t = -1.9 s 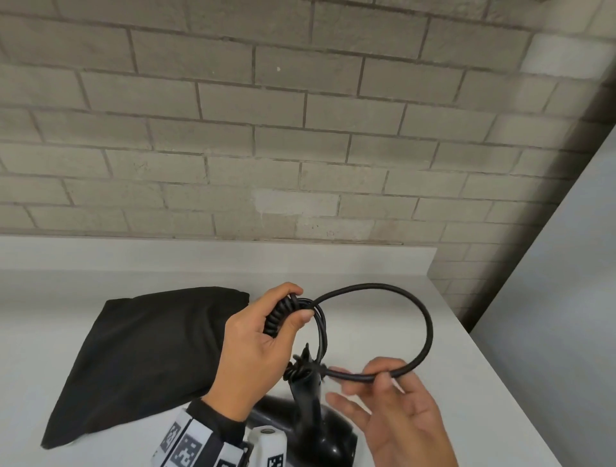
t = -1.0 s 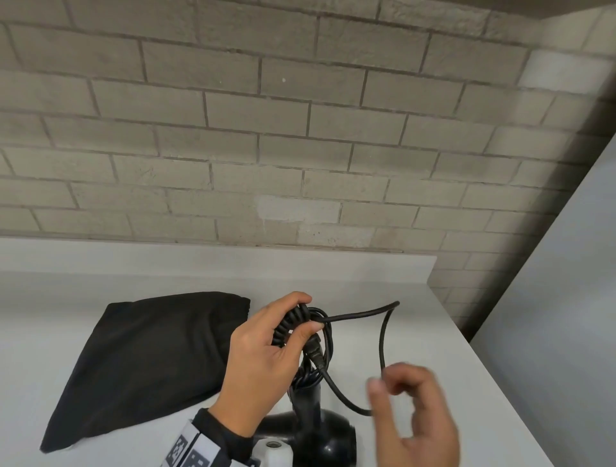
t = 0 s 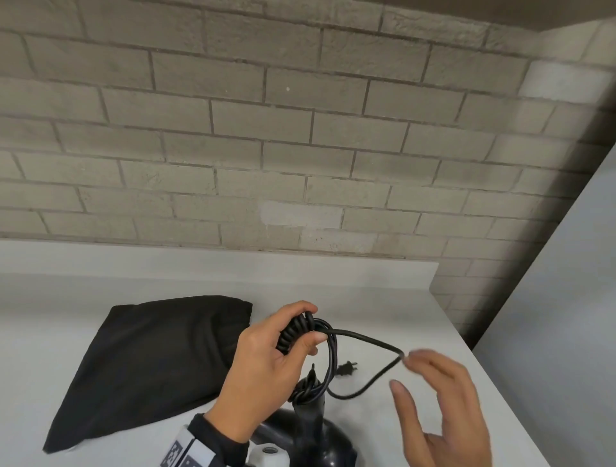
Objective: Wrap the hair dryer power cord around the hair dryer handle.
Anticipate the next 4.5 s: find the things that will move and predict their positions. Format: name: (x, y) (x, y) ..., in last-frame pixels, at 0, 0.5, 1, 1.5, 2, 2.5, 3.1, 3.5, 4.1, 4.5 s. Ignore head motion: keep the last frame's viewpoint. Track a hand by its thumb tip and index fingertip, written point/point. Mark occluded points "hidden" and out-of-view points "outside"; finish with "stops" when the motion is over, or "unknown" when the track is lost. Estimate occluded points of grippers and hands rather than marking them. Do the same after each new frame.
black power cord: (316, 325) (316, 334) (314, 341) (311, 326) (298, 320) (307, 325) (316, 324) (308, 321) (312, 331) (317, 332)
left hand: (322, 337)/(319, 313) (333, 350)/(323, 322) (327, 348)/(321, 322) (321, 337)/(299, 299) (312, 323)/(295, 296) (316, 326)/(313, 309) (329, 328)/(323, 308) (313, 325)/(308, 305) (302, 322)/(302, 312) (303, 322)/(303, 313)
right hand: (395, 388)/(397, 363) (355, 324)/(353, 317) (330, 311)/(322, 323) (316, 364)/(319, 342) (311, 354)/(333, 321) (327, 352)/(345, 321) (345, 322)/(339, 326) (313, 385)/(312, 376) (390, 410)/(368, 382) (336, 405)/(328, 380)

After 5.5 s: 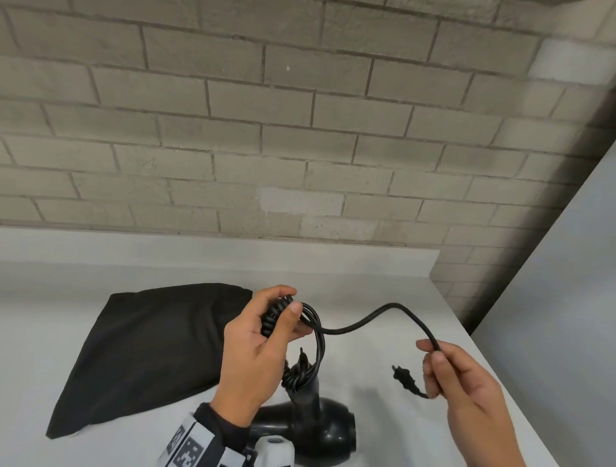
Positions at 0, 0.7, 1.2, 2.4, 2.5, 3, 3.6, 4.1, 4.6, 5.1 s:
black hair dryer: (312, 428) (312, 431) (317, 443) (312, 431) (305, 432) (316, 426) (313, 424) (311, 423) (301, 427) (305, 426)
black power cord: (312, 322) (312, 323) (317, 338) (302, 311) (297, 310) (312, 316) (318, 323) (315, 325) (316, 330) (307, 325)
left hand: (293, 311)/(295, 296) (305, 312)/(303, 299) (342, 349)/(331, 331) (325, 316)/(312, 304) (321, 314)/(309, 303) (321, 320)/(314, 302) (314, 310)/(313, 309) (307, 307)/(308, 312) (311, 307)/(309, 312) (296, 303)/(299, 304)
right hand: (430, 347)/(420, 341) (344, 359)/(339, 349) (349, 303)/(351, 293) (314, 350)/(320, 322) (304, 361)/(316, 323) (355, 335)/(358, 338) (347, 391)/(341, 338) (423, 361)/(383, 353) (319, 409)/(328, 388) (386, 395)/(366, 398)

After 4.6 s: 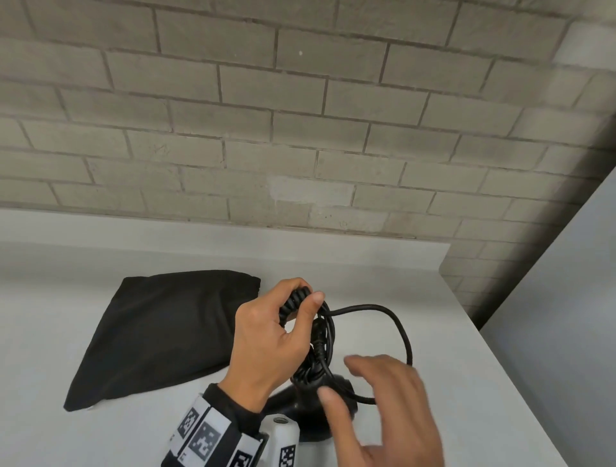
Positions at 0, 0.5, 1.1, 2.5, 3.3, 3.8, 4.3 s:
black power cord: (323, 316) (314, 310) (320, 314) (304, 303) (296, 300) (296, 299) (295, 293)
left hand: (319, 293)/(317, 298) (305, 288)/(307, 290) (310, 291)/(312, 289) (321, 310)/(309, 291) (319, 303)/(299, 291) (321, 301)/(300, 286) (311, 293)/(309, 284)
right hand: (325, 391)/(334, 372) (392, 381)/(372, 383) (372, 380)/(380, 381) (318, 326)/(314, 288) (307, 340)/(333, 297) (311, 318)/(314, 292) (314, 346)/(324, 313)

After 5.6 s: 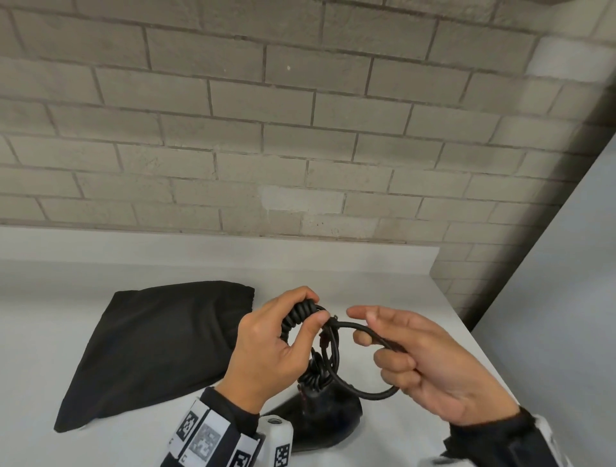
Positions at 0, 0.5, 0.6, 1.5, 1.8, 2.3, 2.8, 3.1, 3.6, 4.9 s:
black hair dryer: (320, 416) (315, 414) (316, 415) (317, 416) (320, 421) (318, 423) (310, 428) (311, 429) (306, 428) (325, 441)
black power cord: (312, 310) (312, 311) (314, 316) (307, 319) (312, 323) (321, 331) (321, 334) (320, 332) (298, 325) (319, 341)
left hand: (322, 313)/(317, 302) (301, 301)/(298, 294) (303, 303)/(301, 295) (320, 337)/(309, 306) (330, 340)/(317, 313) (316, 320)/(312, 321) (318, 320)/(314, 319) (313, 317)/(310, 318) (321, 318)/(316, 314) (348, 358)/(327, 345)
right hand: (365, 320)/(346, 315) (329, 368)/(332, 368) (341, 359)/(338, 361) (422, 343)/(408, 347) (442, 316)/(414, 312) (384, 326)/(377, 326) (332, 329)/(322, 322) (327, 339)/(327, 313) (308, 377)/(310, 350) (441, 232)/(422, 239)

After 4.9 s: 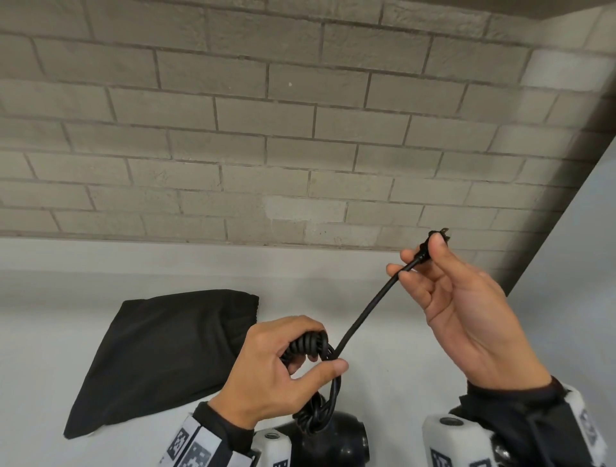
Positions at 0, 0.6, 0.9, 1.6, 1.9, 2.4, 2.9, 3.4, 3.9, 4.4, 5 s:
black power cord: (320, 346) (317, 343) (317, 339) (311, 342) (310, 340) (305, 334) (310, 327) (323, 344) (328, 350) (328, 346) (325, 357)
left hand: (347, 362)/(328, 350) (339, 341)/(331, 348) (336, 338)/(335, 338) (333, 336)/(331, 337) (334, 341)/(335, 334) (331, 336)/(324, 334) (336, 331)/(323, 296) (351, 368)/(341, 337) (348, 367)/(348, 350) (344, 363)/(346, 341) (327, 318)/(322, 347)
right hand: (436, 239)/(418, 246) (360, 325)/(360, 317) (338, 357)/(333, 354) (332, 354)/(307, 360) (327, 360)/(304, 372) (309, 402)/(318, 376) (363, 385)/(373, 367) (423, 278)/(398, 289) (381, 314)/(367, 307) (345, 350)/(328, 349) (348, 353)/(308, 382)

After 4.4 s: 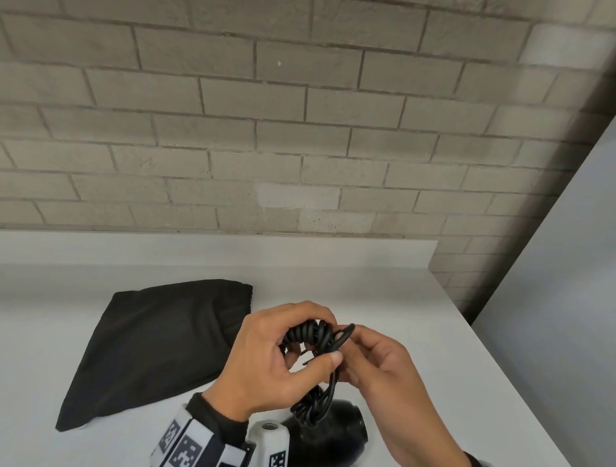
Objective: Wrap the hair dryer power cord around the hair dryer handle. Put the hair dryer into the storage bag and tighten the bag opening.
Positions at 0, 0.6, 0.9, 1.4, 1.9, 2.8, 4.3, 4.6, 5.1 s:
black hair dryer: (325, 437) (320, 442) (324, 441) (326, 435) (340, 441) (362, 362) (366, 311) (353, 301) (296, 340)
black power cord: (320, 335) (316, 346) (321, 347) (336, 330) (357, 355) outside (357, 452) (343, 445) outside
black drawstring storage bag: (158, 345) (158, 345) (158, 345) (158, 345) (158, 345) (158, 345) (166, 346) (199, 338) (177, 354)
left hand: (336, 352)/(337, 330) (317, 307)/(312, 337) (325, 312)/(311, 325) (337, 339)/(318, 291) (353, 404)/(353, 367) (347, 457)/outside (260, 317)/(252, 307) (266, 303)/(270, 304) (288, 292)/(282, 301)
right hand: (338, 338)/(320, 338) (339, 342)/(299, 372) (304, 386)/(295, 374) (340, 365)/(328, 347) (367, 396)/(357, 355) (365, 399)/(341, 416) (368, 387)/(362, 375) (354, 381)/(351, 366) (322, 430)/(325, 397)

